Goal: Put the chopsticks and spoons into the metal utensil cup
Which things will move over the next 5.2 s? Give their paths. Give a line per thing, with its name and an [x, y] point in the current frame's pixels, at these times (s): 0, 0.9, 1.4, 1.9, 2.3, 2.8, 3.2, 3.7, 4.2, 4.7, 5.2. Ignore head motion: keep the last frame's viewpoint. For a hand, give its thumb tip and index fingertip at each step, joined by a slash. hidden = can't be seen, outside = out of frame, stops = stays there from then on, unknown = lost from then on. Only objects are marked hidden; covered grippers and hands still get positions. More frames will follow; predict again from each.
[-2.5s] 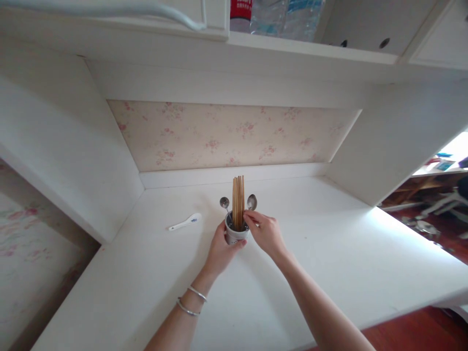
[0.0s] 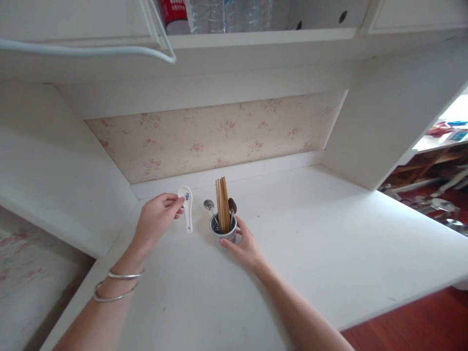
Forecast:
perforated metal utensil cup: [224, 230] [228, 232] [246, 213] [268, 193] [268, 193] [267, 192] [263, 192] stops
large metal spoon: [231, 212] [231, 212] [257, 196] [280, 178] [280, 178] [279, 178] [273, 178] stops
small metal spoon: [212, 212] [212, 212] [240, 193] [266, 176] [265, 174] [264, 174] [259, 175] stops
white ceramic soup spoon: [187, 206] [223, 225] [248, 204] [272, 184] [273, 185] [272, 184] [267, 184] stops
bunch of wooden chopsticks: [223, 204] [223, 204] [250, 183] [276, 167] [275, 168] [273, 168] [268, 168] stops
left hand: [186, 198]/[182, 201] [217, 219]/[214, 220] [201, 244]/[197, 253] [202, 247]/[199, 254] stops
right hand: [222, 242]/[233, 216] [223, 243]/[232, 217] [246, 217]/[254, 202] [267, 192]/[275, 183] [268, 193]/[275, 184] [268, 194]/[274, 185] [273, 200]/[279, 196] [212, 240]/[221, 253] [213, 243]/[222, 257] stops

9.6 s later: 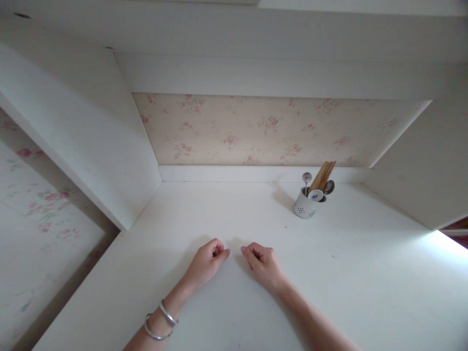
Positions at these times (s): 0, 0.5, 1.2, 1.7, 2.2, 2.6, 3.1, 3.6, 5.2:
perforated metal utensil cup: [308, 204] [308, 204] [308, 204] [306, 206] [305, 207] [269, 256] [246, 242] [240, 249] [291, 279]
large metal spoon: [326, 191] [326, 191] [326, 191] [325, 190] [323, 188] [248, 222] [220, 227] [212, 236] [203, 247]
small metal spoon: [306, 183] [306, 183] [306, 183] [304, 183] [302, 182] [234, 234] [208, 247] hidden hidden
white ceramic soup spoon: [316, 196] [316, 196] [316, 196] [314, 195] [312, 195] [253, 248] [220, 247] [201, 252] [207, 245]
bunch of wooden chopsticks: [322, 177] [322, 177] [322, 177] [319, 177] [317, 176] [237, 222] [203, 235] [201, 239] [224, 243]
left hand: [230, 249]/[224, 256] [229, 250]/[224, 257] [229, 250]/[224, 257] [227, 247]/[221, 255] [226, 238]/[226, 239] [206, 218]/[209, 208] [201, 220]/[205, 214] [200, 221]/[205, 222] [193, 221]/[194, 223]
right hand: [243, 248]/[250, 264] [242, 249]/[249, 265] [262, 231]/[263, 245] unknown

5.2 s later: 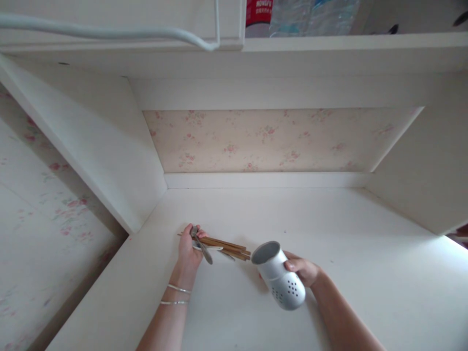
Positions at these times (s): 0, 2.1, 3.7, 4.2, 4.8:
perforated metal utensil cup: [279, 277] hidden hidden [250, 214] [234, 191]
large metal spoon: [204, 251] [210, 218] stops
white ceramic soup spoon: [206, 248] hidden [203, 203] stops
bunch of wooden chopsticks: [222, 246] hidden [203, 205] [193, 208] [193, 208]
left hand: [195, 225]/[195, 228] [221, 180]/[216, 185] [196, 202]/[195, 204] [195, 213]/[193, 210] [179, 210]/[180, 208]

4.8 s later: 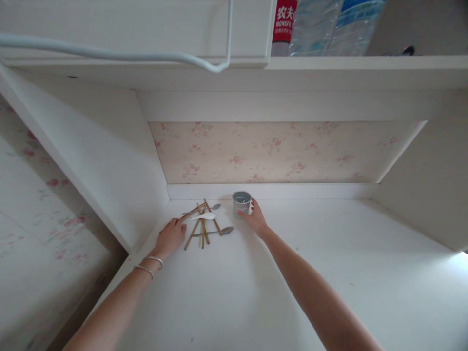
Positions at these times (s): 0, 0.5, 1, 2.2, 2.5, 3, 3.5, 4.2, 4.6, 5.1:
left hand: [184, 225]/[184, 222] [183, 216]/[184, 215] unknown
right hand: [239, 211]/[250, 199] [262, 249]/[265, 241] [260, 249]/[260, 243] [256, 256]/[253, 263] [255, 258]/[252, 265] [253, 260]/[250, 266] stops

